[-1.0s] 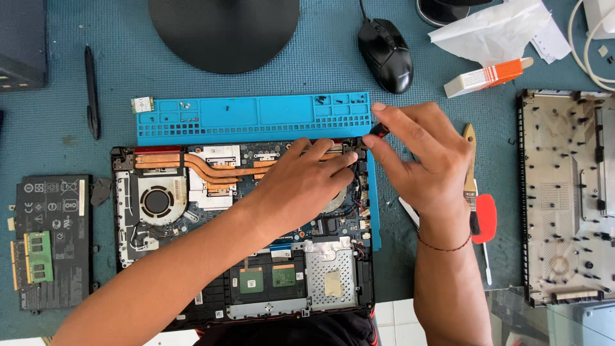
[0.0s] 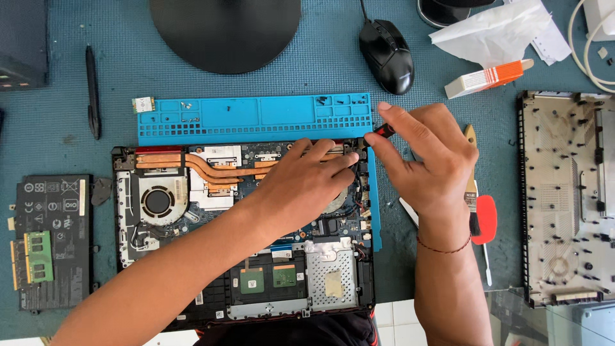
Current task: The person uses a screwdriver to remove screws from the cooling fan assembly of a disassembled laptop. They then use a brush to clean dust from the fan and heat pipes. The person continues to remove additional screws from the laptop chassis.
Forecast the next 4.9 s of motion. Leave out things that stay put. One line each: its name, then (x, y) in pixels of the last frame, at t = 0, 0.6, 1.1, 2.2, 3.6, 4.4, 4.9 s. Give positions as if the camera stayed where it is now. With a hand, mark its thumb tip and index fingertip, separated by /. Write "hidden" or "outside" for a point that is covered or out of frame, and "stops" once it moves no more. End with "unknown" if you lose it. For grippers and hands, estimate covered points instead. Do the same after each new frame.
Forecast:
left hand: (332, 189)/(344, 177) (333, 190)/(344, 177) (335, 189)/(343, 177) (335, 189)/(344, 176) (299, 178)/(302, 175) (294, 192)/(292, 186) (286, 203)/(276, 202)
right hand: (370, 125)/(383, 108) (372, 124)/(381, 107) (371, 126)/(379, 108) (384, 131)/(382, 102) (384, 130)/(384, 106) (386, 131)/(384, 104) (377, 131)/(379, 109)

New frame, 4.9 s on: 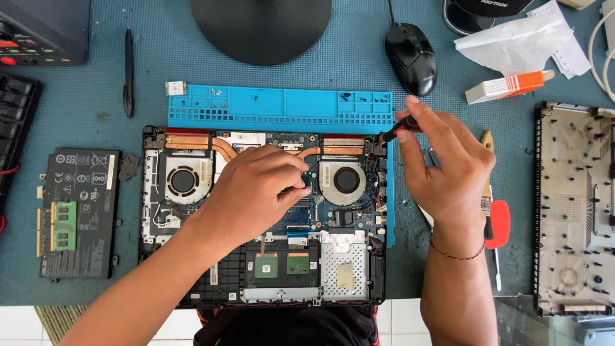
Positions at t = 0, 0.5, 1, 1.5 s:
black and red screwdriver: (401, 127) (426, 127) (382, 162) (377, 165)
left hand: (308, 191)/(298, 189) (314, 190)/(313, 184) (321, 190)/(320, 185) (319, 187)/(320, 186)
right hand: (405, 124)/(410, 102) (439, 126)/(465, 103) (404, 163)/(426, 133) (399, 166)/(418, 137)

